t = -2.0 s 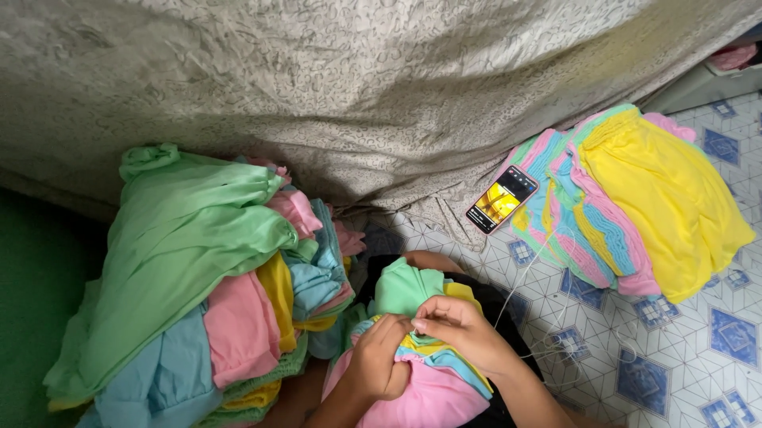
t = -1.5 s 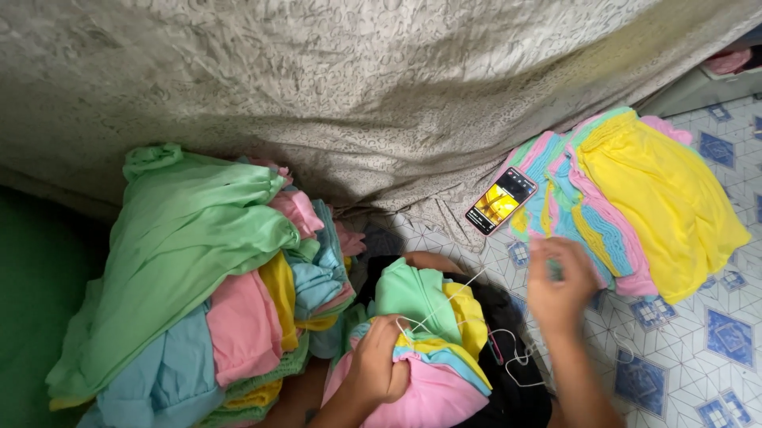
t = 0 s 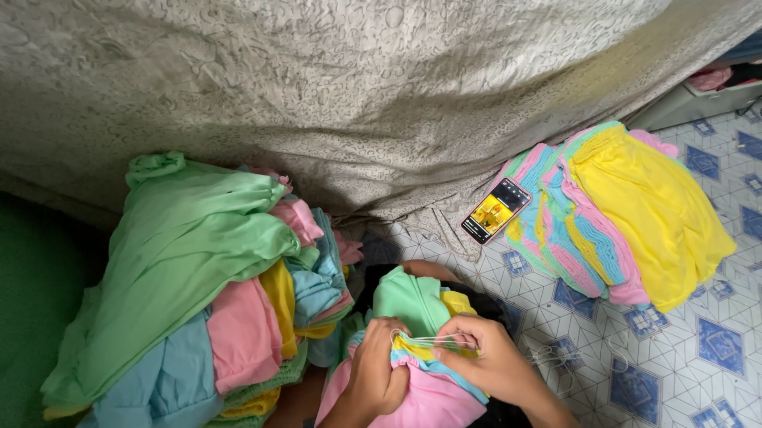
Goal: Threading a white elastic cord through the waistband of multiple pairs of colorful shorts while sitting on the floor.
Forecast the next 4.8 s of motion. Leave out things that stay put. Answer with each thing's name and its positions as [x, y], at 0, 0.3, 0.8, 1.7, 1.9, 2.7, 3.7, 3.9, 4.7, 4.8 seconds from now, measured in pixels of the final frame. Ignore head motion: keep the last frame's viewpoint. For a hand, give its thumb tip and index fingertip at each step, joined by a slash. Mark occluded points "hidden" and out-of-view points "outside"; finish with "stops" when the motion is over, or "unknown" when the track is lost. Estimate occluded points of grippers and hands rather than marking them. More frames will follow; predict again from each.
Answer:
white elastic cord: [431, 341] [443, 326] [525, 323] [528, 307] [529, 304] [485, 340] [434, 343] [433, 342] [528, 337] [527, 340]
left hand: [399, 362]/[409, 337] [403, 368]/[413, 336] [409, 376]/[424, 345] [402, 374]/[420, 343] [399, 366]/[415, 337] [394, 356]/[409, 329] [403, 362]/[415, 335] stops
right hand: [435, 353]/[437, 348] [472, 316]/[467, 316] [711, 287]/[679, 274] unknown

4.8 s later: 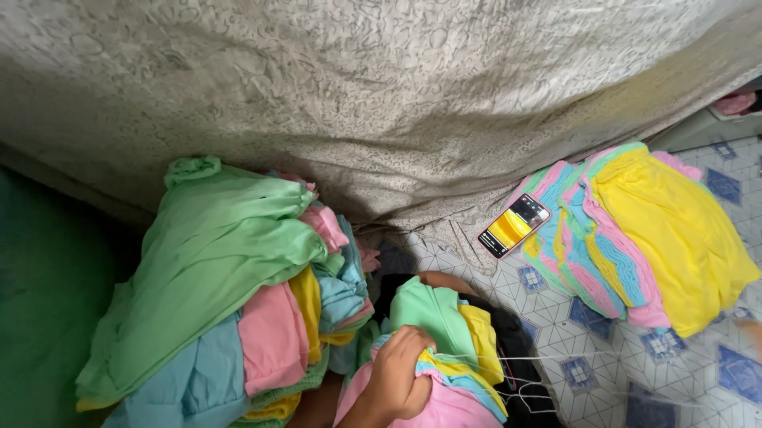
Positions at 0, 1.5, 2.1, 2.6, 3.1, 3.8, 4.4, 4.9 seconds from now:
white elastic cord: [542, 358] [548, 359] [450, 348] [497, 308] [560, 326] [514, 336] [525, 335] [470, 352]
left hand: [423, 374]/[434, 351] [421, 368]/[430, 346] [420, 370]/[429, 347] [417, 370]/[428, 347] [414, 375]/[426, 352] [416, 374]/[426, 354] [422, 379]/[434, 353] [433, 388]/[439, 353]
right hand: [636, 296]/[633, 274] [724, 287]/[735, 269] [441, 357]/[436, 355] [605, 270]/[602, 257] [730, 283]/[729, 275] [436, 357]/[475, 370] [438, 339]/[460, 358] [443, 357]/[484, 372]

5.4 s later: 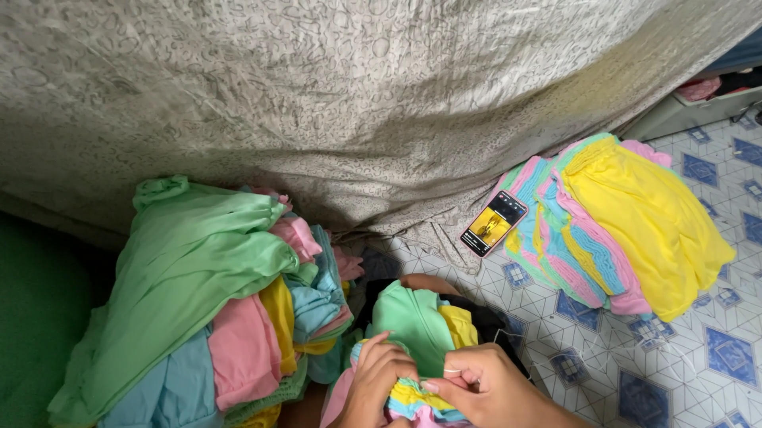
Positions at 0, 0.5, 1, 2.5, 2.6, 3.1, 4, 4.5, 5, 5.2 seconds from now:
bundle of pastel shorts: [413, 376] [414, 370] [411, 365] [414, 368] [414, 368] [412, 364] stops
white elastic cord: [455, 372] [450, 363] [433, 356] [435, 343] [435, 344] [431, 342] [494, 336] [440, 333] [518, 293] [467, 268]
left hand: [407, 410]/[417, 381] [409, 391]/[415, 372] [427, 376]/[424, 354] [413, 387]/[418, 360] [413, 387]/[417, 358] [407, 379]/[413, 355] stops
right hand: [425, 383]/[474, 391] [429, 372]/[470, 379] [438, 357]/[442, 369] [425, 359]/[431, 364] [425, 358]/[435, 363] [421, 355]/[430, 358] [418, 357]/[417, 356] [499, 319]/[491, 325] [683, 103]/[678, 92] [579, 95]/[566, 79]

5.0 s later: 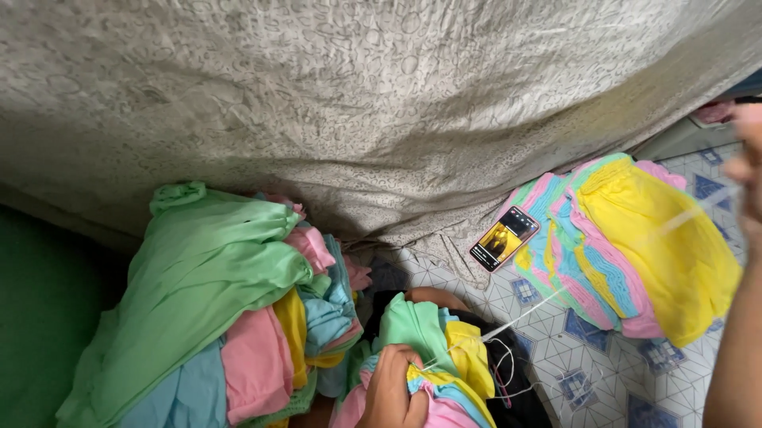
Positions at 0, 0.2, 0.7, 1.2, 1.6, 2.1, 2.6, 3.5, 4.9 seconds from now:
white elastic cord: [530, 310] [481, 284] [451, 242] [443, 234] [454, 222] [451, 218] [434, 231] [513, 342] hidden
right hand: [706, 126]/[701, 115] [602, 115]/[589, 98] [526, 94]/[502, 96] [505, 99]/[486, 101] [483, 94]/[494, 98] [480, 119]/[508, 78] [434, 366]/[422, 355] [736, 223]/[752, 210] unknown

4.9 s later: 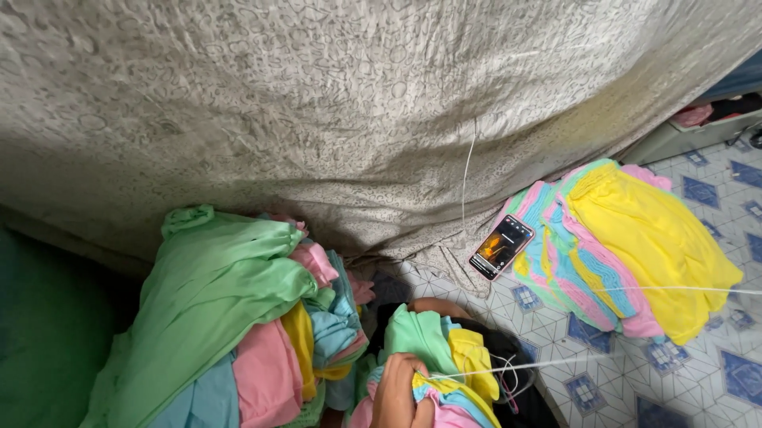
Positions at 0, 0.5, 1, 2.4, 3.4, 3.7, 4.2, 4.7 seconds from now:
white elastic cord: hidden [477, 382] [453, 381] [548, 390] [534, 393] [491, 336] [527, 336] [453, 378]
left hand: [422, 397]/[425, 378] [422, 394]/[423, 376] [422, 395]/[424, 378] [424, 397]/[428, 379] [423, 395]/[426, 380] [423, 398]/[426, 379] [426, 411]/[430, 388] [423, 395]/[418, 396]

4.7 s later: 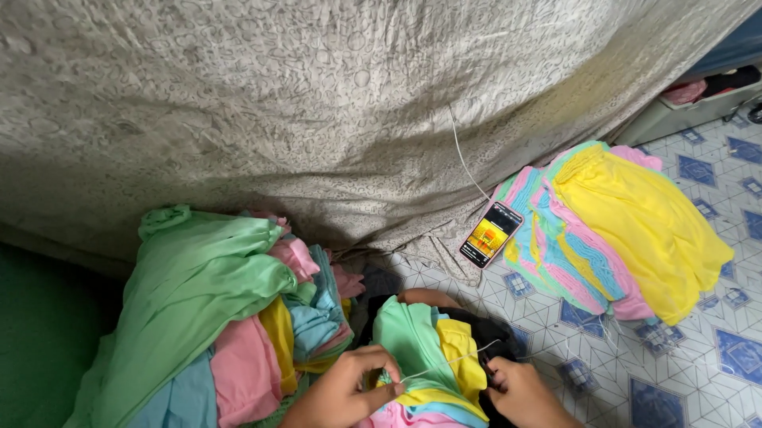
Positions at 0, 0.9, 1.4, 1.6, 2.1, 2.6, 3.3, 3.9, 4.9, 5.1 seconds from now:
white elastic cord: [435, 367] [459, 360] [460, 360] [454, 361] [466, 357] [459, 359] [480, 346] [484, 346] [461, 368] [490, 353]
pink and blue thread snips: [492, 373] [503, 388] [512, 399] [498, 390] [431, 378] [425, 380] [437, 387] [472, 381] [495, 391] [482, 406]
left hand: [404, 385]/[400, 386] [416, 360]/[410, 364] [421, 354]/[418, 360] [420, 354]/[416, 358] [420, 353]/[420, 353] [418, 358]/[421, 357] [415, 344]/[412, 343] [438, 361]/[435, 364] [453, 384]/[454, 389] [450, 380]/[448, 391]
right hand: [488, 388]/[483, 382] [501, 379]/[497, 367] [501, 359]/[484, 364] [487, 358]/[469, 351] [418, 377]/[423, 382] [415, 381]/[414, 389] [423, 393]/[427, 387] [436, 380]/[435, 383] [468, 374]/[459, 378] [456, 401]/[455, 410]

